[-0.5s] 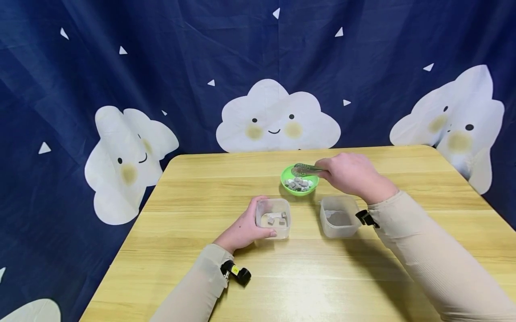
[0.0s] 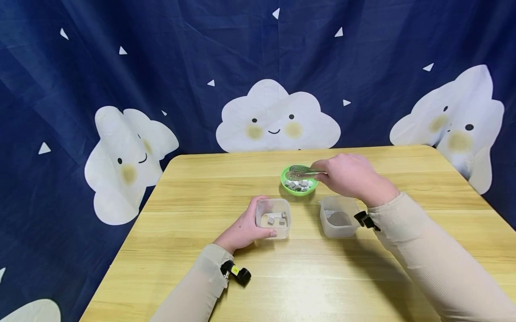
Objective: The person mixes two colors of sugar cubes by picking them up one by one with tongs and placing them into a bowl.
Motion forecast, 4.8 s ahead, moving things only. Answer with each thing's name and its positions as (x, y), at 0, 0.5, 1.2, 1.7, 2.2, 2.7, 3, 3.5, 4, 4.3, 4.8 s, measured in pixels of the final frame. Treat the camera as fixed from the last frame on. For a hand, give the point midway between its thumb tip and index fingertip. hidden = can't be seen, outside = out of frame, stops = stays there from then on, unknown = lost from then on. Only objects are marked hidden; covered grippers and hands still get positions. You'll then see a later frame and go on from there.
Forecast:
metal tongs: (306, 173) (297, 181) (285, 204) (283, 213) (281, 215) (280, 216) (280, 211) (288, 195) (306, 175) (312, 172) (311, 171)
gray sugar cube: (271, 221) (271, 221) (271, 221) (271, 221) (270, 220) (269, 219) (269, 214) (273, 197) (292, 177) (298, 174) hidden
right hand: (316, 179) (308, 184) (297, 206) (293, 216) (289, 218) (288, 220) (290, 215) (296, 198) (315, 178) (323, 177) (322, 178)

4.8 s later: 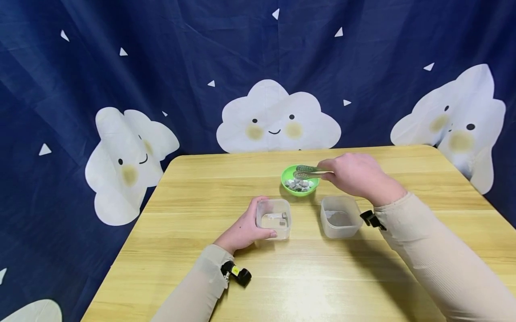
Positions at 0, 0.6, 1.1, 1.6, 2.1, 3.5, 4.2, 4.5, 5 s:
metal tongs: (311, 172) (304, 181) (291, 204) (286, 213) (284, 217) (296, 184) (320, 175) (321, 173) (314, 177)
gray sugar cube: (282, 224) (282, 224) (282, 224) (282, 224) (281, 222) (281, 186) (307, 176) hidden hidden
right hand: (323, 178) (312, 182) (301, 206) (296, 215) (292, 215) (305, 186) (331, 179) (331, 177) (322, 181)

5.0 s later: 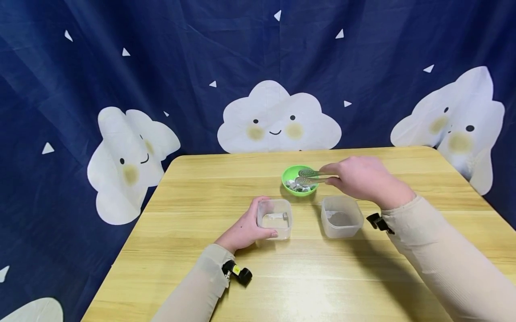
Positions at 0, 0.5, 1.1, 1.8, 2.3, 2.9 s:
metal tongs: (315, 177) (301, 189) (285, 207) (281, 209) (290, 185) (316, 169)
gray sugar cube: (285, 216) (285, 216) (281, 215) (276, 214) (275, 188) (304, 171)
right hand: (323, 181) (309, 190) (294, 207) (290, 210) (300, 186) (328, 175)

